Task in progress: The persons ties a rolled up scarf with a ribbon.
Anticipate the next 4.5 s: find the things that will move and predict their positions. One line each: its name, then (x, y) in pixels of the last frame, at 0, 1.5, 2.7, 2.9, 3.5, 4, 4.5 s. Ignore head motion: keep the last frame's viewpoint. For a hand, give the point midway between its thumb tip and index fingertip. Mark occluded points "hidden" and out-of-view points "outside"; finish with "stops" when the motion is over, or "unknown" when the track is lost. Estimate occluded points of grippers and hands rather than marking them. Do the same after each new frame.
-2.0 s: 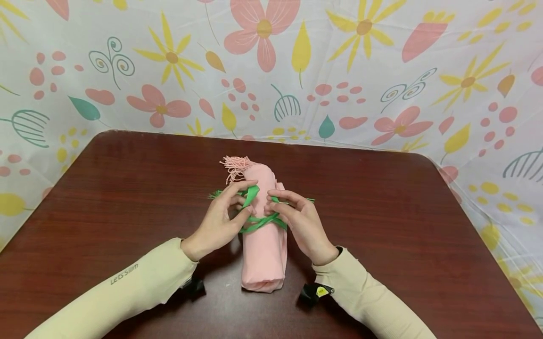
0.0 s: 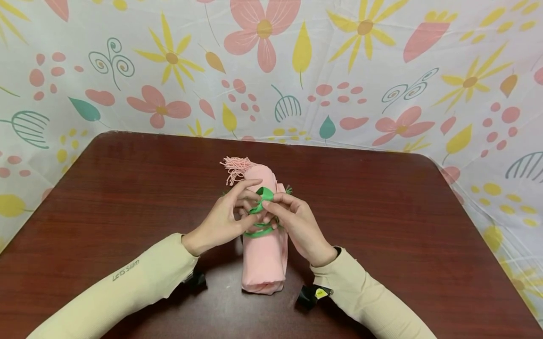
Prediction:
green satin ribbon: (262, 222) (258, 212) (264, 215) stops
left hand: (271, 199) (246, 208) (268, 211) (269, 211) (269, 213) (269, 212) (275, 213)

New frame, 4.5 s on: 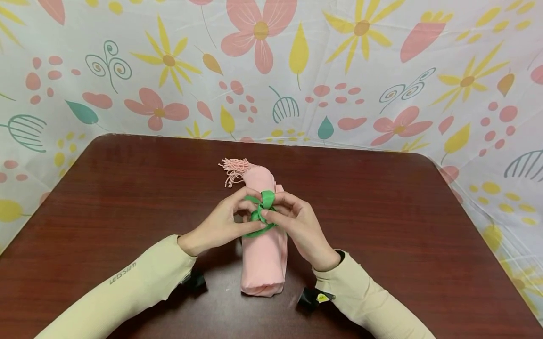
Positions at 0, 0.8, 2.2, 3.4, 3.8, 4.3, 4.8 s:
left hand: (273, 215) (269, 212) (261, 203) (258, 212) (251, 209) (250, 210) (243, 214)
right hand: (271, 208) (267, 220) (273, 214) (284, 211) (286, 210) (289, 211) (293, 213)

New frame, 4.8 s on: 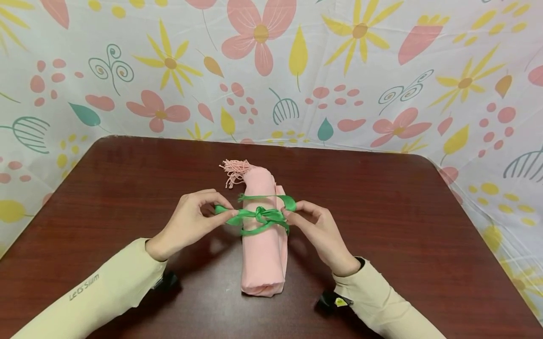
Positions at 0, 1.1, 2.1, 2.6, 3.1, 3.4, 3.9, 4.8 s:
left hand: (243, 214) (231, 221) (217, 221) (209, 222) (198, 221) (196, 221) (190, 222) (191, 222)
right hand: (293, 213) (306, 218) (320, 218) (326, 220) (337, 220) (339, 221) (348, 226) (355, 221)

